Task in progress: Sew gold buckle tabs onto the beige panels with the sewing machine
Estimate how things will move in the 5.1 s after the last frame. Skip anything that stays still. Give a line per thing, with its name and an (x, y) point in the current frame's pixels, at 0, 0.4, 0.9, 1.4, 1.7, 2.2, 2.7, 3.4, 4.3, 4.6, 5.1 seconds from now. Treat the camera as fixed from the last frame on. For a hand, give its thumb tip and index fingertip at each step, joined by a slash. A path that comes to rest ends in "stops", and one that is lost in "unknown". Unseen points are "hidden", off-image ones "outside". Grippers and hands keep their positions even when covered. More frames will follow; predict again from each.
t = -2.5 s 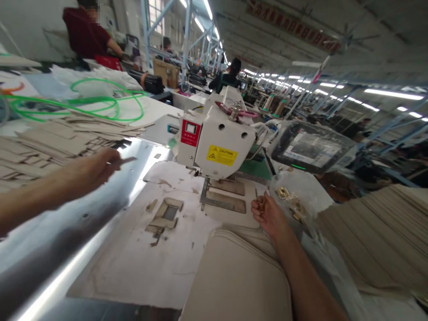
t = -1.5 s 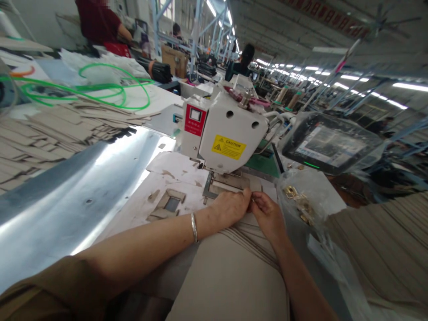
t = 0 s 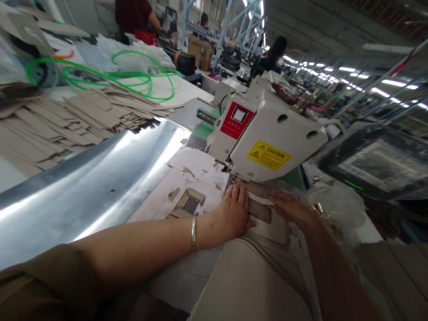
beige rounded panel: (266, 226) (266, 226) (266, 226) (266, 226) (266, 226) (266, 226) (266, 226) (266, 226) (255, 223) (242, 215) (227, 203)
narrow beige strip: (259, 200) (257, 199) (260, 200) (262, 203) (264, 202) (265, 202) (265, 203) (256, 199) (247, 195) (236, 189) (222, 176)
gold buckle: hidden hidden (275, 208) (273, 208) (273, 206) (278, 207) (276, 209) (273, 209) (266, 205) (254, 199) (239, 187)
left hand: (255, 224)/(248, 193) (254, 224)/(244, 192) (256, 220)/(249, 202) (269, 228)/(271, 206) (262, 224)/(264, 203) (258, 220)/(262, 203) (259, 220)/(262, 204) (249, 218)/(246, 203) (236, 209)/(233, 198) (226, 202)/(219, 193) (217, 191)/(206, 181)
right hand: (266, 196)/(270, 201) (263, 196)/(270, 202) (268, 200)/(279, 207) (271, 204)/(275, 211) (272, 203)/(276, 210) (274, 204)/(279, 204) (272, 205)/(277, 206) (271, 205)/(274, 207) (263, 202)/(266, 204) (252, 196)/(254, 198) (238, 187)/(239, 189)

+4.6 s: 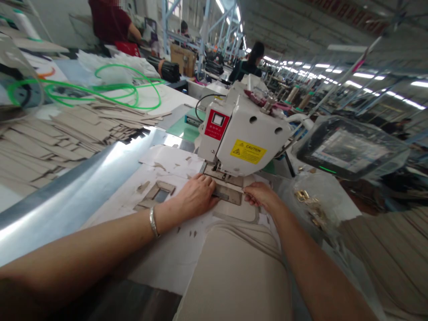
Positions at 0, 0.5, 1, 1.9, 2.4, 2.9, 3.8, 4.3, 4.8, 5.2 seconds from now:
beige rounded panel: (234, 208) (219, 198) (238, 204) (253, 208) (283, 206) outside hidden hidden hidden hidden
beige rounded panel: (235, 280) (235, 280) (235, 280) (235, 280) (235, 280) (235, 280) (246, 303) (251, 236) (253, 209) (251, 209)
narrow beige strip: (228, 185) (214, 176) (232, 184) (245, 187) (278, 198) hidden hidden hidden hidden hidden
gold buckle: (245, 193) (231, 183) (250, 190) (265, 196) (305, 201) hidden hidden hidden hidden hidden
left hand: (220, 199)/(213, 191) (210, 189)/(199, 182) (221, 199)/(218, 190) (253, 237)/(249, 223) (260, 266)/(258, 244) (259, 263)/(261, 243) (261, 252)/(263, 242) (257, 267)/(254, 251) (248, 253)/(234, 226) (246, 247)/(229, 224)
right hand: (243, 191)/(245, 192) (230, 184)/(231, 185) (247, 189)/(249, 189) (263, 193)/(265, 194) (299, 200)/(300, 204) outside (304, 294)/(302, 282) unknown

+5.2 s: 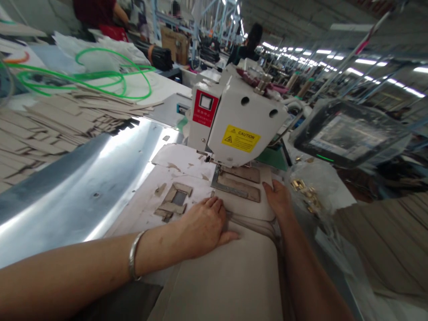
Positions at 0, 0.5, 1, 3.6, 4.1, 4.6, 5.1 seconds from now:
beige rounded panel: (246, 200) (253, 207) stops
right hand: (265, 183)/(265, 184) (267, 232)/(259, 217) (265, 233)/(259, 215) (259, 191)/(256, 189) (248, 190)/(245, 187) (252, 198)/(245, 188) (256, 182)/(261, 190)

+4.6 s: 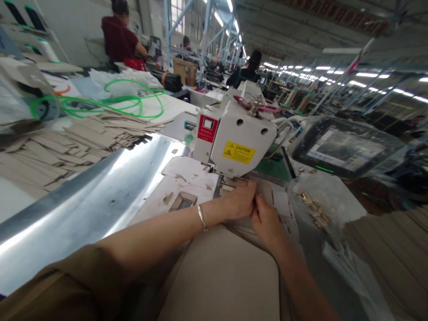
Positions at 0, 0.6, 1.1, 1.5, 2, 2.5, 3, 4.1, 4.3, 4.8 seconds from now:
left hand: (250, 200)/(256, 190) (246, 213)/(243, 192) (245, 212)/(238, 190) (242, 213)/(235, 190) (242, 214)/(234, 189) (242, 215)/(234, 189) (243, 213)/(245, 194) (244, 214)/(246, 194) (244, 214)/(245, 194) (251, 216)/(255, 199)
right hand: (253, 207)/(246, 198) (257, 192)/(263, 200) (249, 190)/(255, 198) (250, 191)/(256, 196) (250, 191)/(258, 196) (254, 194)/(262, 197) (255, 197)/(262, 201) unknown

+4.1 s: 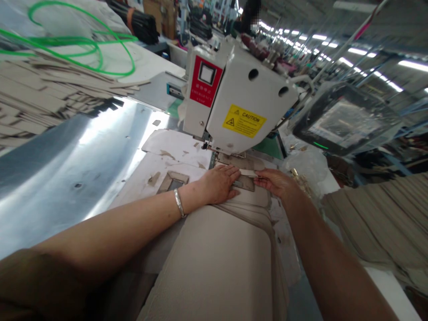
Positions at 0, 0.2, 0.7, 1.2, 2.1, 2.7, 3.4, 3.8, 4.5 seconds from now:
beige rounded panel: (251, 195) (251, 195) (251, 195) (251, 195) (242, 193) (218, 184) (230, 184) (244, 188) (245, 191)
narrow beige strip: (246, 172) (246, 173) (249, 176) (241, 173) (234, 170) (210, 162) (223, 163) (236, 168) (237, 170)
gold buckle: (256, 177) (257, 177) (255, 177) (256, 178) (250, 176) (228, 169) (239, 169) (254, 175) (258, 177)
left hand: (240, 192)/(241, 173) (239, 192)/(241, 173) (246, 194)/(250, 177) (236, 192)/(229, 175) (223, 186)/(219, 175) (201, 175)/(190, 167) (211, 177)/(207, 171) (222, 186)/(222, 178) (236, 236)/(237, 219)

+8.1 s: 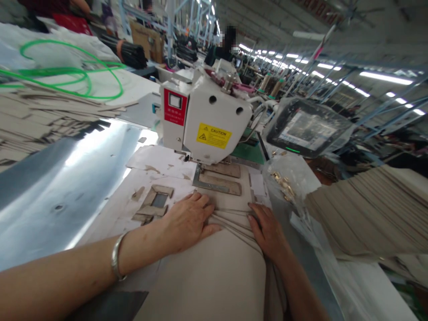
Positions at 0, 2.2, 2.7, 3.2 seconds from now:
narrow beige strip: hidden hidden (129, 159) (227, 187)

